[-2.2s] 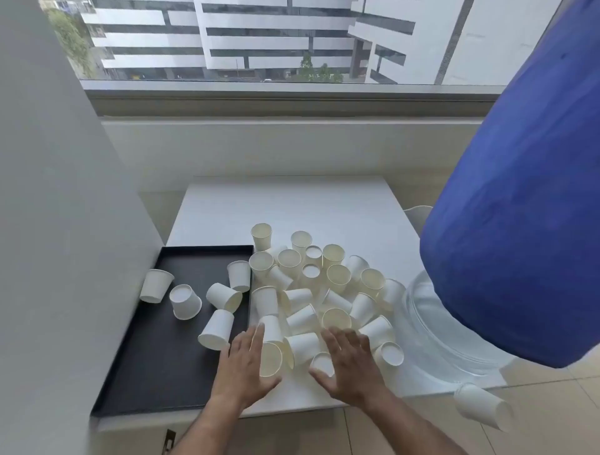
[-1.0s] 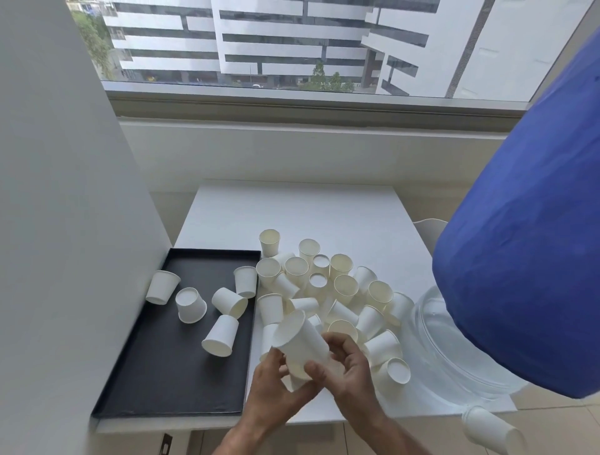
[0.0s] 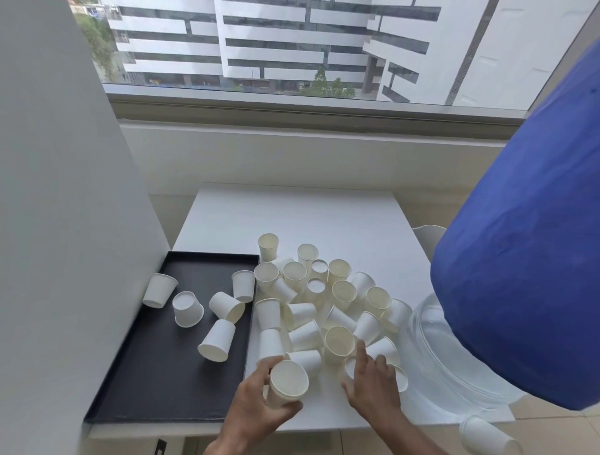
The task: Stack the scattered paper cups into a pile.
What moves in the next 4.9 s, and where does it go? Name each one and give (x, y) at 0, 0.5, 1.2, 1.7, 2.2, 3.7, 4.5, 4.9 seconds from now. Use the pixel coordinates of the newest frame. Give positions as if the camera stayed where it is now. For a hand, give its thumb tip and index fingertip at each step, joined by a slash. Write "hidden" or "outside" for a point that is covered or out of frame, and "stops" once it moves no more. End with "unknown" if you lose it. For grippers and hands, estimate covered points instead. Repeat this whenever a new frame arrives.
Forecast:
stack of white paper cups: (287, 383) (293, 383) (295, 375) (296, 381) (305, 392) (291, 381) (315, 383) (352, 385)
white paper cup: (352, 369) (328, 338) hidden hidden hidden hidden hidden hidden
white paper cup: (400, 381) (400, 381) (382, 388) (373, 392) (312, 358) hidden hidden hidden
white paper cup: (338, 344) (338, 344) (338, 344) (338, 344) (338, 344) (306, 350) hidden hidden
left hand: (298, 409)/(286, 363) (303, 410)/(291, 361) (308, 403)/(285, 340) (306, 408)/(293, 354) (317, 414)/(303, 366) (303, 405)/(286, 347) (324, 420)/(310, 353) (298, 379)/(287, 373)
right hand: (341, 375)/(363, 335) (334, 359)/(339, 341) (353, 391)/(362, 353) (369, 398)/(379, 378) (316, 385)/(328, 362) (321, 364)/(320, 352) (303, 409)/(318, 354) (338, 401)/(356, 357)

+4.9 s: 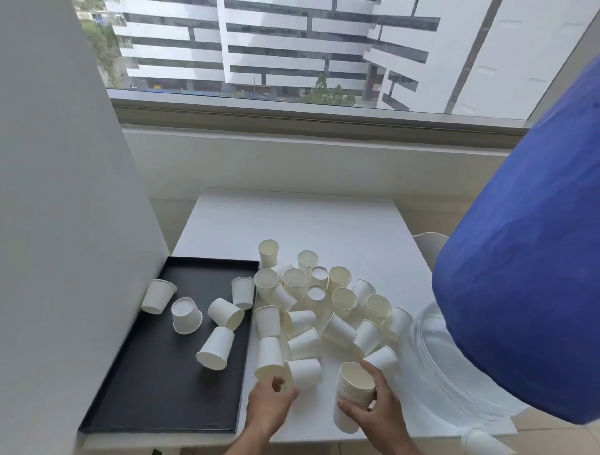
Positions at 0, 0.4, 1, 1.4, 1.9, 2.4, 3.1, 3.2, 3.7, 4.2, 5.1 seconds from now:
stack of white paper cups: (353, 395) (356, 399) (336, 393) (337, 390) (358, 391) (361, 387) (338, 382) (337, 375) (352, 381) (358, 381) (325, 370)
white paper cup: (304, 373) (307, 370) (324, 367) hidden hidden hidden hidden hidden hidden hidden hidden
white paper cup: (305, 344) (305, 344) (305, 344) (305, 344) (305, 344) (323, 341) (335, 337) (334, 341) hidden hidden hidden
white paper cup: (269, 357) (269, 357) (269, 357) (269, 357) (269, 357) (269, 357) (269, 357) (269, 357) (269, 357) (314, 349) hidden
left hand: (298, 388)/(287, 382) (297, 382)/(297, 385) (329, 389)/(330, 385) (330, 390)/(333, 383) (315, 365)/(318, 330) (303, 366)/(324, 347) (345, 377)/(331, 347) (346, 380)/(331, 352) (296, 367)/(318, 334) (295, 366)/(311, 350) (341, 387)/(325, 336)
right hand: (339, 411)/(358, 366) (341, 416)/(356, 370) (327, 414)/(348, 346) (328, 424)/(335, 365) (349, 421)/(360, 362) (354, 417)/(360, 361) (326, 398)/(362, 335) (323, 394)/(359, 334) (338, 403)/(351, 358) (344, 400)/(358, 359) (314, 396)/(332, 336)

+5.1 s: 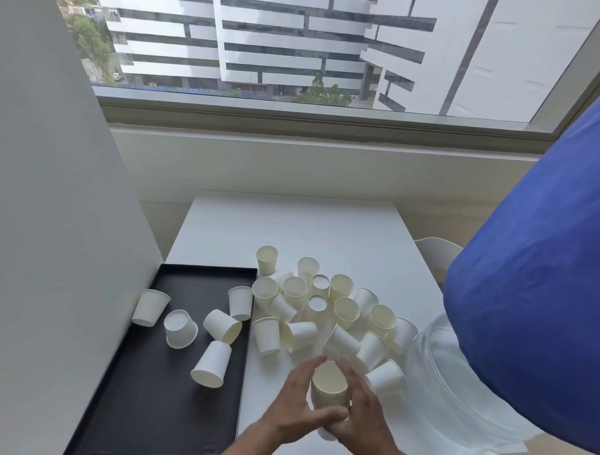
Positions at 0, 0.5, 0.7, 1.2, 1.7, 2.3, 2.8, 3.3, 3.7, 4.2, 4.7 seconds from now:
stack of white paper cups: (329, 392) (317, 393) (316, 394) (308, 401) (310, 391) (301, 387) (302, 397) (299, 402) (297, 405) (283, 402) (214, 389)
white paper cup: (385, 378) (385, 378) (379, 378) (353, 379) hidden hidden hidden hidden hidden hidden hidden
white paper cup: (371, 350) (371, 350) (371, 350) (371, 350) (371, 350) (369, 348) (360, 369) (358, 375) (319, 372) hidden hidden
left hand: (346, 412)/(327, 354) (333, 424)/(318, 362) (333, 424)/(318, 363) (318, 436)/(310, 364) (322, 426)/(317, 356) (316, 420)/(299, 354) (315, 431)/(301, 364) (311, 438)/(298, 366) (306, 441)/(291, 359) (306, 432)/(284, 373) (206, 374)/(200, 398)
right hand: (317, 421)/(336, 354) (368, 373)/(378, 361) (367, 382)/(377, 366) (359, 385)/(358, 366) (321, 392)/(310, 379) (360, 362)/(364, 349) (370, 376)/(372, 373) (369, 393)/(371, 376) (337, 384)/(329, 365) (302, 413)/(288, 379) (221, 417)/(227, 377)

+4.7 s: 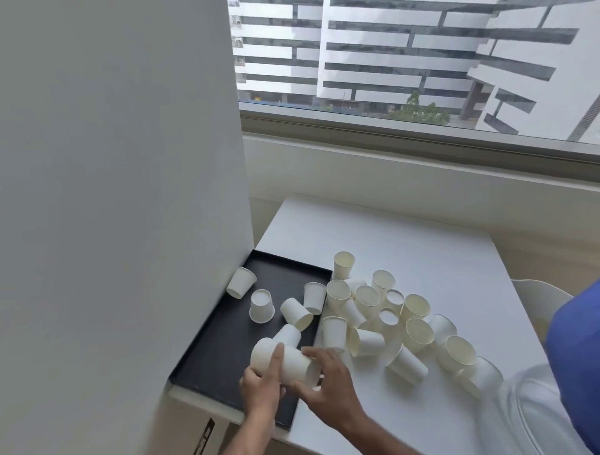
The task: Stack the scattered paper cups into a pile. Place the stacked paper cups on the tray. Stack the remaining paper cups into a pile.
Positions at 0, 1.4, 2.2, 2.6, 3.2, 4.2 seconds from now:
stack of white paper cups: (284, 364) (207, 347) (200, 347) stops
white paper cup: (366, 342) (366, 342) (366, 342) (366, 342) (367, 342) (375, 330)
stack of white paper cups: (408, 365) (408, 365) (408, 365) (408, 365) (400, 360) (377, 340)
left hand: (282, 348)/(272, 368) (201, 360)/(207, 354) (317, 348)/(313, 330) (348, 353)/(340, 336) (367, 336)/(358, 340) (362, 327)/(367, 323)
right hand: (292, 387)/(300, 355) (197, 353)/(199, 334) (350, 366)/(359, 339) (396, 375)/(405, 346) (398, 370)/(405, 341) (365, 349)/(378, 316)

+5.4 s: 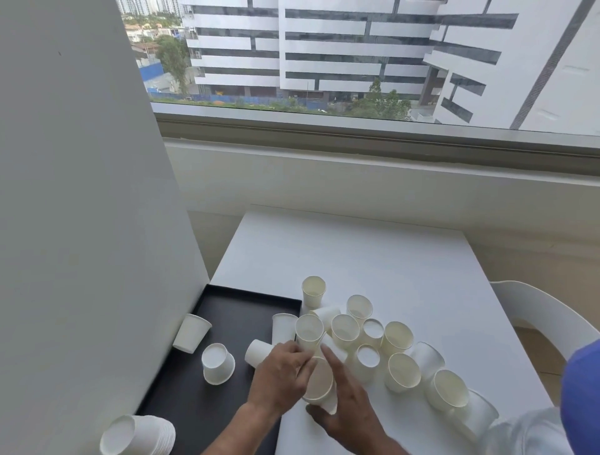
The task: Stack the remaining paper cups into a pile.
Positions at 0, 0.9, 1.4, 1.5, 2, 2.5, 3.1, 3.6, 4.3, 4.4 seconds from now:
stack of white paper cups: (322, 392) (332, 387) (328, 384) (329, 385) (334, 372) (342, 373) (339, 368) (335, 363) (333, 373) (331, 373)
white paper cup: (258, 354) (267, 355) (306, 341) (321, 354) hidden hidden hidden hidden hidden hidden
white paper cup: (284, 328) (284, 328) (284, 328) (284, 328) (284, 328) (286, 335) (331, 327) hidden hidden hidden
white paper cup: (217, 363) (217, 363) (217, 363) (217, 363) (217, 363) (217, 363) (217, 363) (217, 363) (241, 340) (256, 321)
left hand: (314, 356)/(315, 359) (265, 392)/(267, 377) (291, 331)/(299, 325) (303, 337)/(311, 330) (291, 333)/(288, 302) (288, 330)/(287, 316) (334, 327)/(338, 328) (324, 346)/(329, 336) (241, 346)/(236, 329) (264, 333)/(245, 307)
right hand: (310, 408)/(323, 348) (322, 414)/(332, 359) (322, 409)/(335, 347) (323, 404)/(341, 338) (325, 400)/(334, 345) (332, 401)/(342, 348) (328, 389)/(351, 327) (326, 390)/(333, 340) (323, 403)/(333, 348) (322, 401)/(332, 347)

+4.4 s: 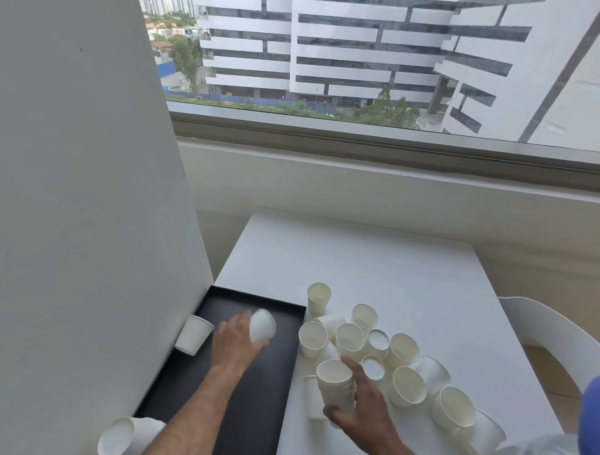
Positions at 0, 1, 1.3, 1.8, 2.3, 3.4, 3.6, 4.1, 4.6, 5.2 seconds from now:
stack of white paper cups: (336, 386) (332, 371) (338, 376) (341, 377) (342, 378) (328, 367) (303, 366) (284, 368) (289, 373) (315, 370)
white paper cup: (193, 335) (193, 335) (193, 335) (205, 324) (272, 324) hidden hidden hidden hidden hidden
white paper cup: (315, 398) (315, 398) (315, 398) (315, 398) (315, 398) (315, 398) (315, 398) (320, 409) (325, 354) (325, 363)
left hand: (267, 339)/(249, 312) (345, 361)/(338, 334) (266, 321)/(251, 293) (218, 338)/(214, 320) (285, 319)/(262, 325) (337, 397)/(328, 338) (314, 390)/(302, 342) (287, 395)/(285, 345) (294, 397)/(293, 339) (320, 402)/(322, 340)
right hand: (325, 415)/(337, 359) (320, 393)/(336, 334) (328, 401)/(341, 348) (330, 404)/(344, 352) (331, 405)/(346, 350) (326, 378)/(347, 331) (321, 391)/(326, 352) (320, 409)/(320, 384) (335, 368)/(339, 361) (328, 378)/(325, 373)

